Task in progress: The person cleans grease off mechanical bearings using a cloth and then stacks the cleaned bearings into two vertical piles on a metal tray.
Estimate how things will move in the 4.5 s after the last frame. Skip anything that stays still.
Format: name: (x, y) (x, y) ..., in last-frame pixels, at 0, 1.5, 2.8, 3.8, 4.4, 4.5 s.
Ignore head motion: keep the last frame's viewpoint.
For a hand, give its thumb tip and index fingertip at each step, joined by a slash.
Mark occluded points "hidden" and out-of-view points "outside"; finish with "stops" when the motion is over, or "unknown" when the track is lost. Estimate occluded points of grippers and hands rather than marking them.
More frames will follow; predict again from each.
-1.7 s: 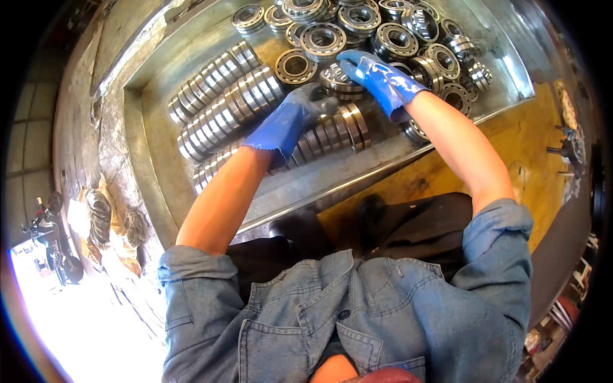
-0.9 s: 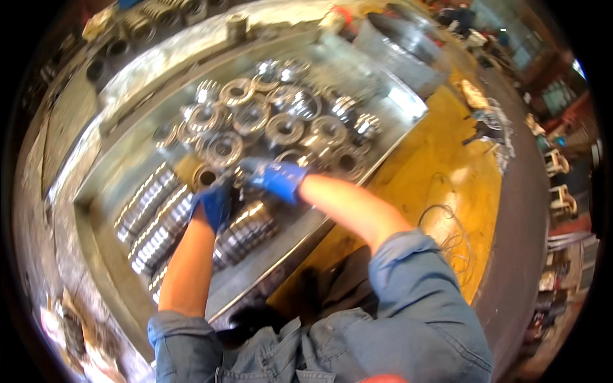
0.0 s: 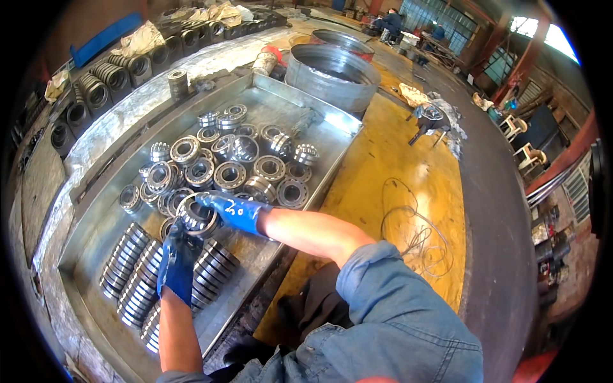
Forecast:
steel roller bearing: (196, 214) (176, 225) (196, 202) (243, 230) (238, 241) (235, 244)
left hand: (178, 216)/(187, 213) (150, 217)/(175, 200) (170, 205)/(181, 197) (220, 241)/(202, 225) (233, 249)/(224, 231) (226, 248)/(222, 235)
right hand: (202, 199)/(194, 201) (180, 201)/(177, 199) (212, 168)/(193, 180) (229, 219)/(227, 214) (195, 212)/(188, 198) (183, 213)/(173, 197)

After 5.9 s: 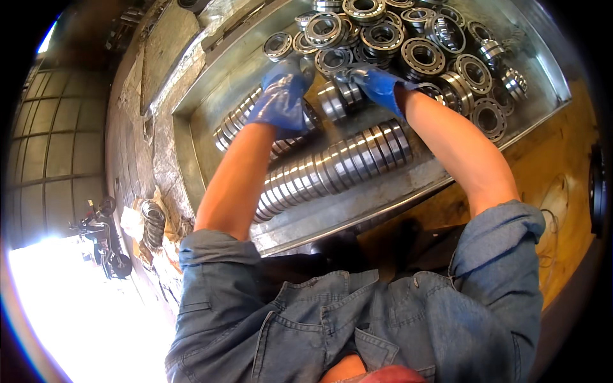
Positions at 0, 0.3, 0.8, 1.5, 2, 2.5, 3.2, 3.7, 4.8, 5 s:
steel roller bearing: (350, 91) (323, 101) (311, 99) stops
brass-caged steel bearing: (331, 101) (312, 110) (308, 110) (312, 109) hidden hidden hidden hidden hidden hidden
steel roller bearing: (334, 60) (334, 60) (323, 66) (326, 69) (319, 71) (337, 88) stops
steel roller bearing: (324, 29) (324, 29) (324, 29) (324, 29) (324, 29) (324, 29) (329, 56) (344, 90) stops
steel roller bearing: (428, 96) (428, 96) (428, 96) (428, 96) (428, 96) (428, 96) (428, 96) (428, 96) (411, 109) (419, 103)
left hand: (308, 82)/(297, 69) (322, 121)/(310, 83) (325, 109)/(315, 82) (324, 108)/(312, 84) (326, 106)/(314, 80) (340, 105)/(322, 72) (344, 103)/(319, 68) (340, 103)/(325, 72) stops
right hand: (341, 78)/(334, 81) (318, 90)/(322, 95) (322, 68)/(316, 59) (322, 76)/(321, 71) (325, 72)/(317, 59) (327, 60)/(329, 50) (332, 50)/(331, 39) (368, 53)/(355, 29) (408, 108)/(403, 82) (426, 119)/(400, 100)

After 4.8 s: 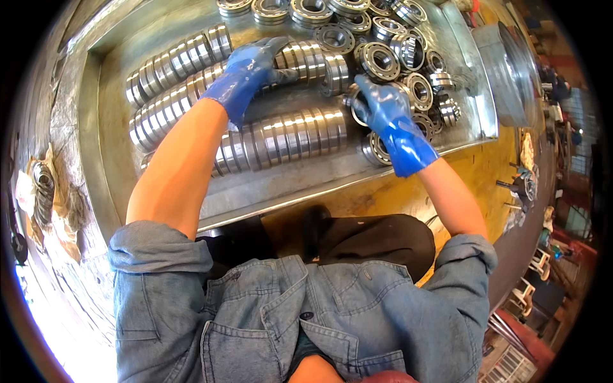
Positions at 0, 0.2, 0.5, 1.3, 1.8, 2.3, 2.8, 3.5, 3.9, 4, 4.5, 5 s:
steel roller bearing: (364, 105) (372, 103) (364, 100) (346, 100) (385, 101) (374, 106) (355, 110) (364, 107) (348, 91) (353, 94) (367, 82) (359, 127)
left hand: (287, 72)/(287, 38) (288, 72)/(292, 36) (284, 69)/(292, 36) (319, 68)/(345, 72) (339, 85)/(362, 88) (352, 87)/(355, 97) (350, 90)/(357, 90) (340, 68)/(357, 79) (322, 57)/(350, 68) (319, 56)/(350, 65) (328, 53)/(327, 70) (350, 128)/(354, 95)
right hand: (358, 102)/(362, 78) (368, 118)/(352, 93) (364, 114)/(358, 86) (378, 52)/(356, 54) (406, 64)/(382, 54) (407, 69)/(379, 68) (395, 65)/(376, 70) (380, 96)/(377, 73) (358, 95)/(368, 55) (360, 94)/(370, 51) (374, 81)/(387, 51) (355, 113)/(356, 95)

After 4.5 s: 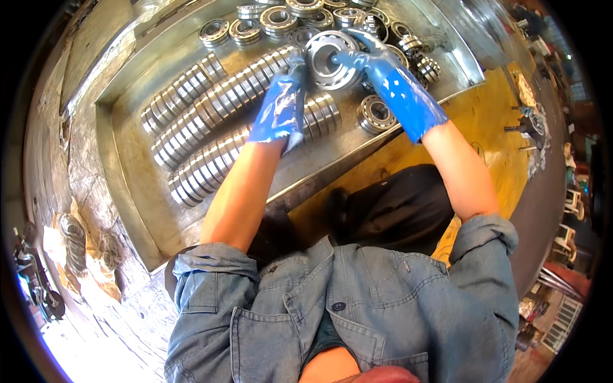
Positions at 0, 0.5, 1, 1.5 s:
steel roller bearing: (334, 60) (347, 104) (350, 98) hidden
left hand: (297, 48)/(303, 65) (340, 108)/(335, 79) (241, 56)/(220, 34) (223, 65)/(214, 52)
right hand: (338, 56)/(343, 32) (339, 93)/(337, 79) (316, 55)/(320, 41) (240, 41)/(219, 23)

